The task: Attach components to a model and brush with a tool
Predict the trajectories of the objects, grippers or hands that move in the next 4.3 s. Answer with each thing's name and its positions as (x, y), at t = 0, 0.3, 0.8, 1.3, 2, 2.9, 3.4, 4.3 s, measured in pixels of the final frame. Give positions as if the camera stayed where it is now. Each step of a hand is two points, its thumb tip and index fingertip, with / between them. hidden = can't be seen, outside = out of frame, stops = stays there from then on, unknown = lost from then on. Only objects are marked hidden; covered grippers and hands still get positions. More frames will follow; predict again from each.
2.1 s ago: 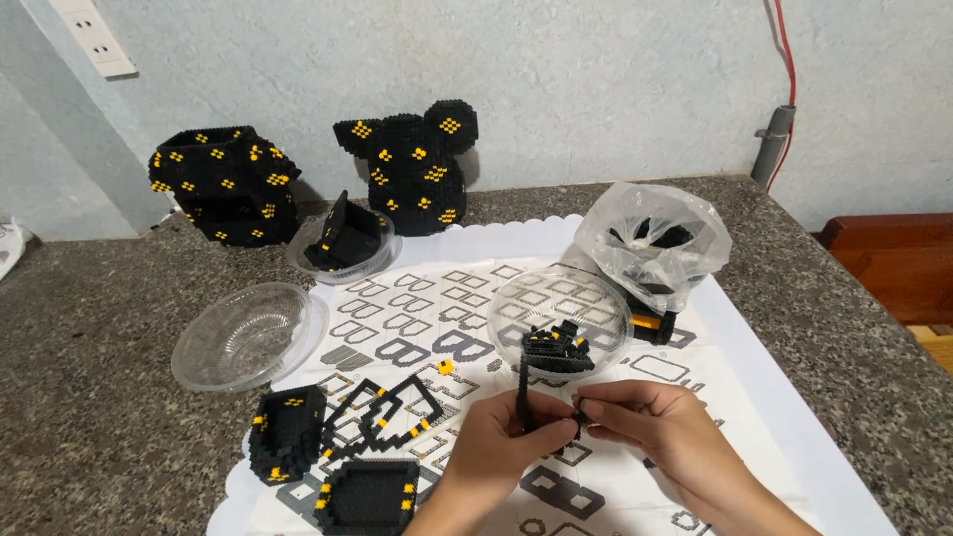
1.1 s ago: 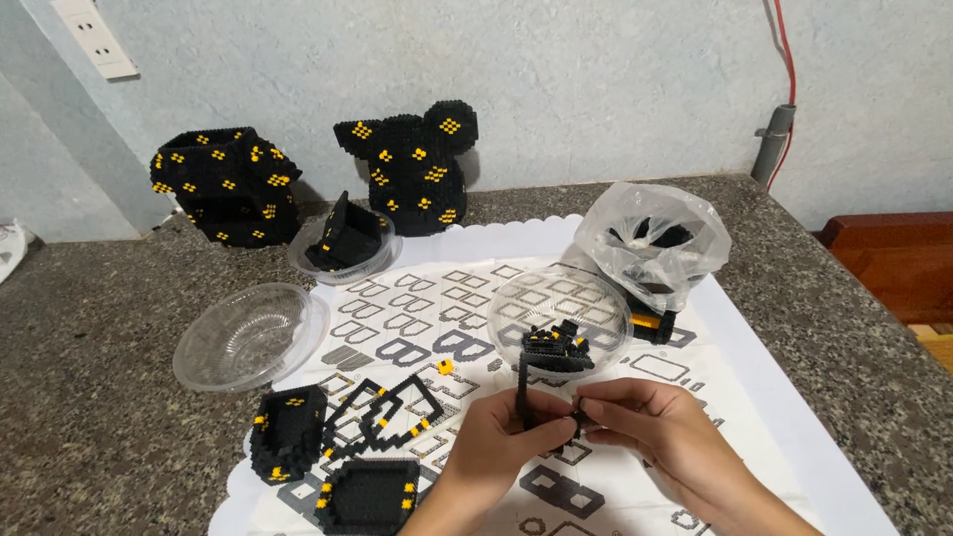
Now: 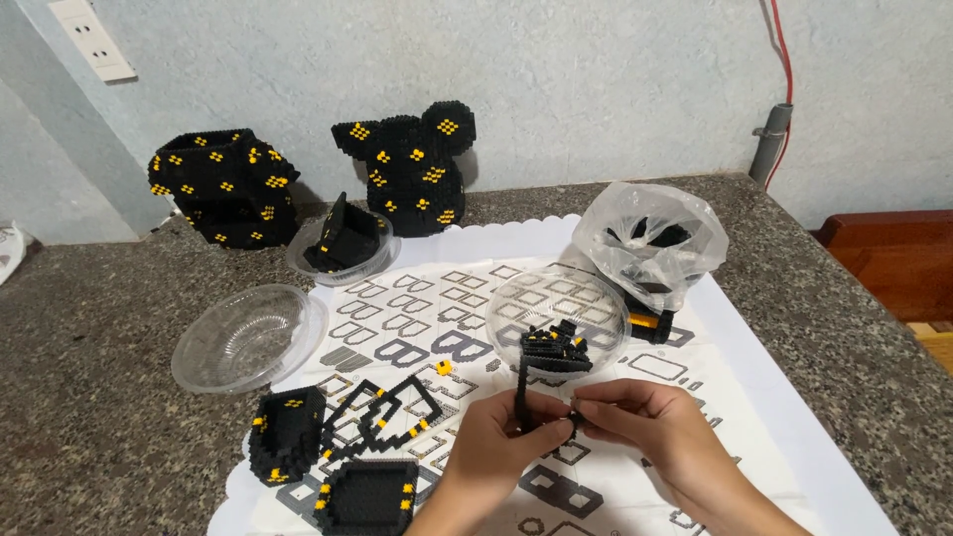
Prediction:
black shield-shaped brick frame: (541, 408) (537, 409) (545, 455) (534, 443) (537, 456) stops
small translucent white plastic tool: hidden hidden (500, 409) (498, 393) (562, 435) (560, 436) (567, 431) (558, 442)
left hand: (568, 427)/(564, 413) (567, 425)/(562, 411) (506, 419)/(501, 413) (478, 396)/(487, 388) (540, 443)/(548, 433) (544, 441)/(550, 445) (541, 439)/(550, 429) (534, 448)/(547, 440)
right hand: (585, 410)/(575, 398) (579, 421)/(568, 394) (570, 468)/(568, 448) (562, 474)/(564, 435) (566, 479)/(560, 428) (557, 477)/(550, 416) (554, 474)/(547, 418) (563, 476)/(549, 416)

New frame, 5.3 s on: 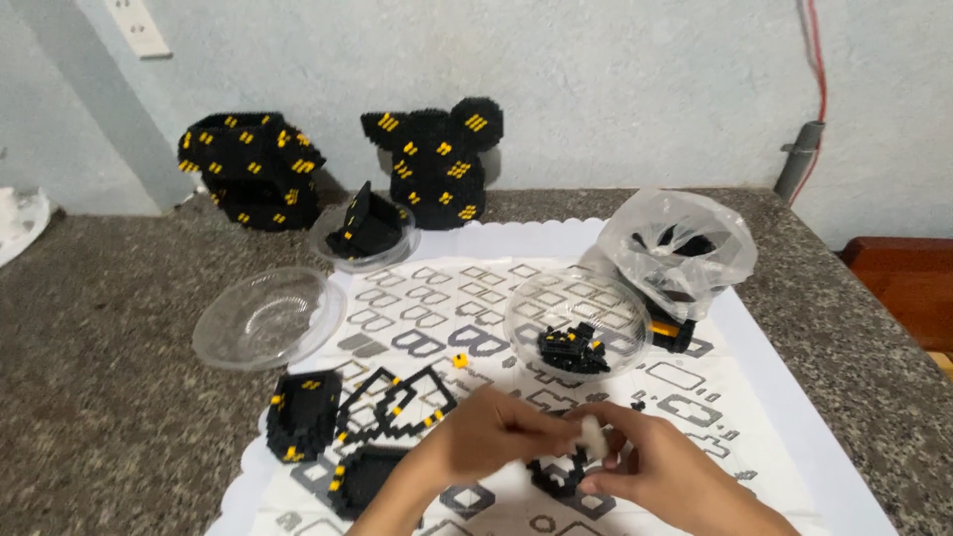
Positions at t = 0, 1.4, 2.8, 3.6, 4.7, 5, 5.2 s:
black shield-shaped brick frame: (558, 460) (559, 458) (561, 457) (569, 414) (565, 390) (559, 384) (552, 382)
small translucent white plastic tool: (593, 438) (575, 468) (561, 407) (524, 378) hidden hidden hidden
clear plastic bowl of loose bricks: (578, 323) (578, 323) (578, 323) (578, 323) (590, 319) (603, 342) (614, 360)
left hand: (567, 446)/(578, 434) (548, 475)/(558, 460) (543, 418)/(552, 413) (518, 366)/(481, 409) (552, 377)/(547, 415) (545, 374)/(535, 417) (540, 365)/(528, 415)
right hand: (580, 486)/(568, 425) (591, 490)/(577, 428) (590, 485)/(574, 430) (599, 438)/(601, 417) (618, 411)/(613, 375) (621, 420)/(606, 413) (611, 437)/(601, 434)

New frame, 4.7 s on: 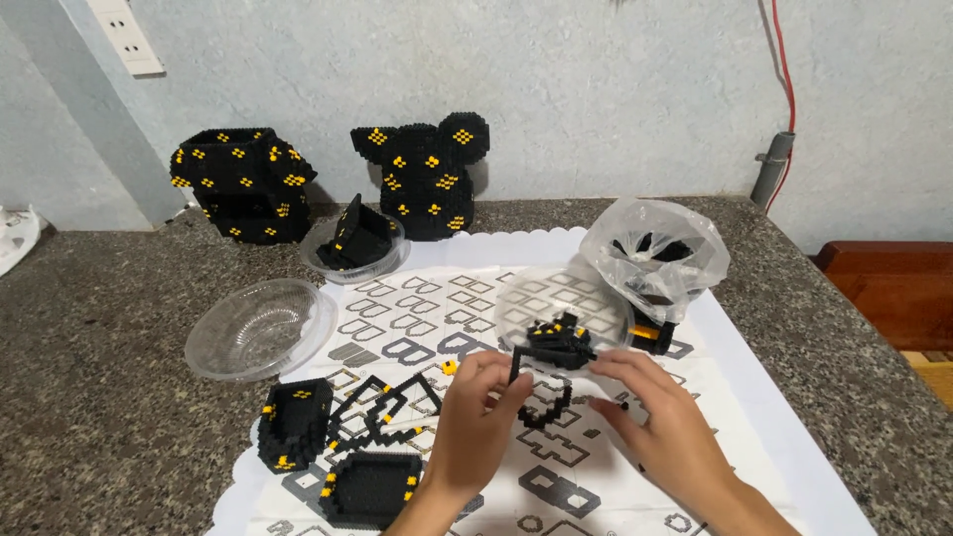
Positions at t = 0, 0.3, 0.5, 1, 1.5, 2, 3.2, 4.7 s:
black shield-shaped brick frame: (541, 387) (535, 381) (528, 379) (524, 386) (530, 393) (532, 394) (532, 394) (579, 474)
clear plastic bowl of loose bricks: (563, 317) (575, 339) (585, 356) (578, 388) (582, 389) (585, 390) (581, 380) (559, 345)
left hand: (528, 374)/(524, 411) (521, 371)/(513, 413) (516, 363)/(506, 411) (517, 370)/(503, 425) (523, 377)/(481, 419) (525, 376)/(482, 419) (525, 375)/(519, 415) (567, 513)/(567, 494)
right hand: (593, 406)/(588, 372) (596, 415)/(582, 408) (586, 432)/(577, 428) (595, 426)/(584, 420) (611, 421)/(600, 406) (621, 423)/(610, 416) (630, 398)/(620, 406) (587, 427)/(578, 417)

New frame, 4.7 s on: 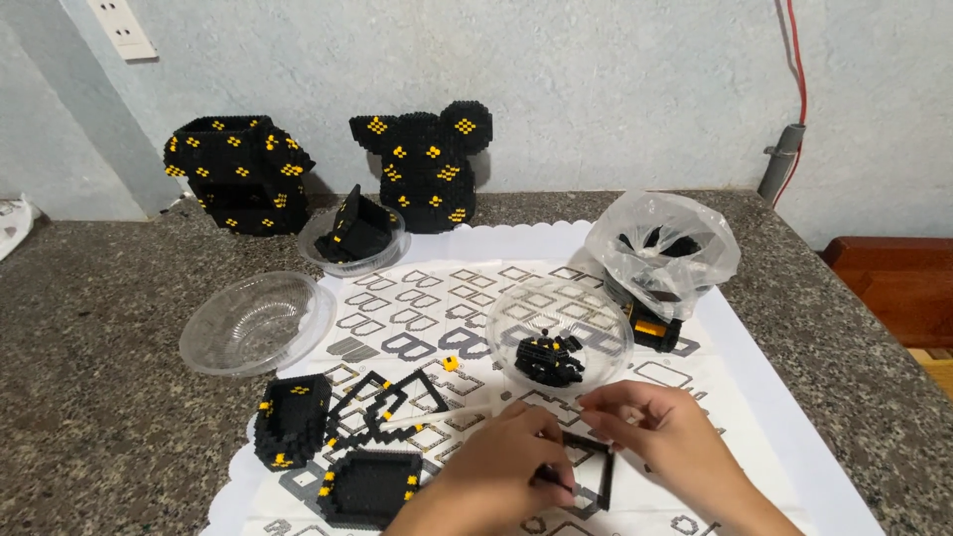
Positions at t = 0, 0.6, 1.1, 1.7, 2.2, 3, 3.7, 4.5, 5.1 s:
black shield-shaped brick frame: (581, 467) (562, 411) (548, 365) (561, 375) (564, 381) (563, 380) (566, 382) (566, 458) (554, 456)
small translucent white plastic tool: (485, 402) hidden hidden hidden hidden hidden hidden (501, 406) (507, 395)
tiny yellow brick: hidden hidden (581, 407) (576, 411) (572, 415) (573, 414) (576, 416) (591, 491) (579, 481)
left hand: (569, 506)/(569, 487) (558, 420)/(555, 407) (553, 403)/(549, 397) (560, 405)/(560, 381) (562, 406)/(562, 387) (564, 408)/(560, 386) (565, 408)/(560, 386) (498, 419)/(488, 409) (494, 402)/(499, 403)
right hand: (590, 420)/(580, 410) (591, 417)/(582, 406) (595, 416)/(580, 401) (587, 416)/(578, 390) (588, 421)/(580, 386) (588, 419)/(578, 385) (586, 420)/(575, 385) (575, 430)/(551, 393) (557, 482)/(539, 417)

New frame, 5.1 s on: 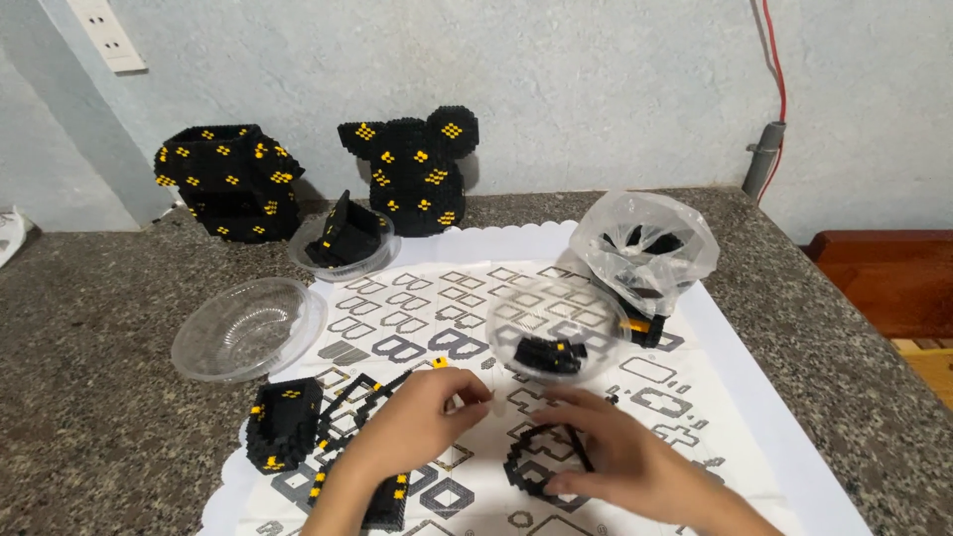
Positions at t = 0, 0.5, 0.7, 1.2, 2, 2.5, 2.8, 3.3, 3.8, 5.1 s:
small translucent white plastic tool: (499, 399) (559, 454) (566, 452) (562, 462) (538, 463) (520, 459) (519, 427) (518, 429) (530, 399) (532, 407)
left hand: (485, 406)/(491, 407) (545, 463)/(541, 460) (551, 466)/(548, 461) (542, 468)/(545, 468) (522, 471)/(518, 465) (510, 467)/(499, 462) (506, 439)/(499, 441) (514, 436)/(501, 441) (518, 407)/(520, 422) (533, 407)/(520, 436)
right hand: (549, 484)/(531, 420) (572, 458)/(549, 419) (571, 453)/(550, 418) (578, 460)/(551, 419) (570, 459)/(552, 419) (572, 460)/(551, 419) (570, 456)/(550, 415) (570, 461)/(559, 409) (569, 463)/(558, 398) (573, 442)/(558, 402)

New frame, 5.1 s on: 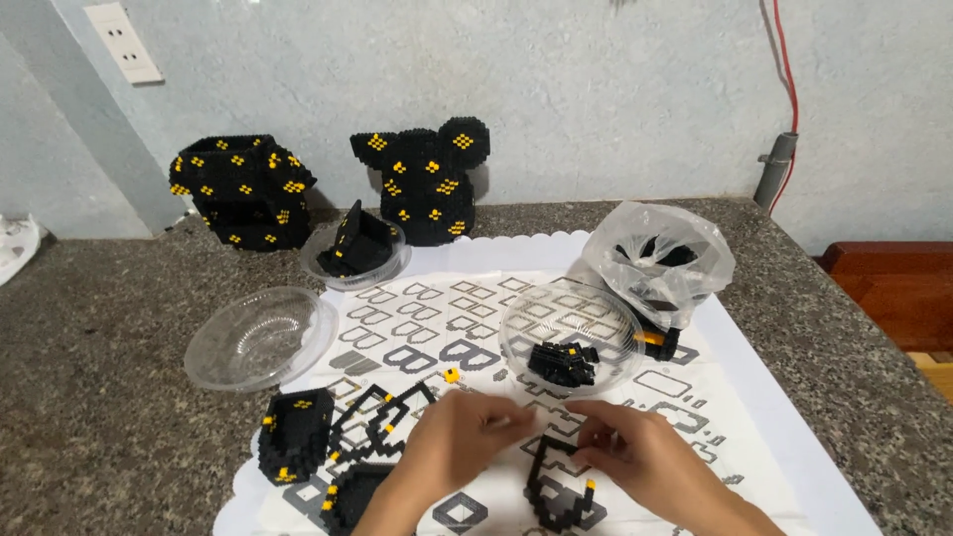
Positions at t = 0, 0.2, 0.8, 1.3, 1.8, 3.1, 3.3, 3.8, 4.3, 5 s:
black shield-shaped brick frame: (561, 481) (560, 484) (550, 481) (549, 478) (551, 486) (545, 474) (544, 477) (542, 476) (545, 478) (549, 434)
small translucent white plastic tool: (539, 418) (542, 436) (549, 436) (532, 416) (574, 446) (562, 477) (572, 473) (566, 479) (516, 400) hidden
tiny yellow brick: (590, 484) (588, 486) (576, 474) (575, 474) (578, 476) (572, 475) (572, 474) (572, 473) (572, 471) hidden
left hand: (540, 419)/(527, 448) (538, 446)/(534, 444) (541, 442)/(541, 433) (526, 420)/(530, 417) (560, 456)/(564, 449) (554, 489)/(559, 480) (562, 482)/(569, 476) (555, 491)/(563, 477) (500, 408)/(503, 407) (531, 404)/(537, 400)
right hand: (580, 454)/(564, 413) (592, 451)/(573, 415) (584, 445)/(565, 422) (584, 445)/(564, 418) (592, 453)/(564, 422) (586, 451)/(566, 419) (583, 453)/(564, 420) (580, 446)/(561, 421) (566, 445)/(553, 416) (580, 422)/(574, 394)

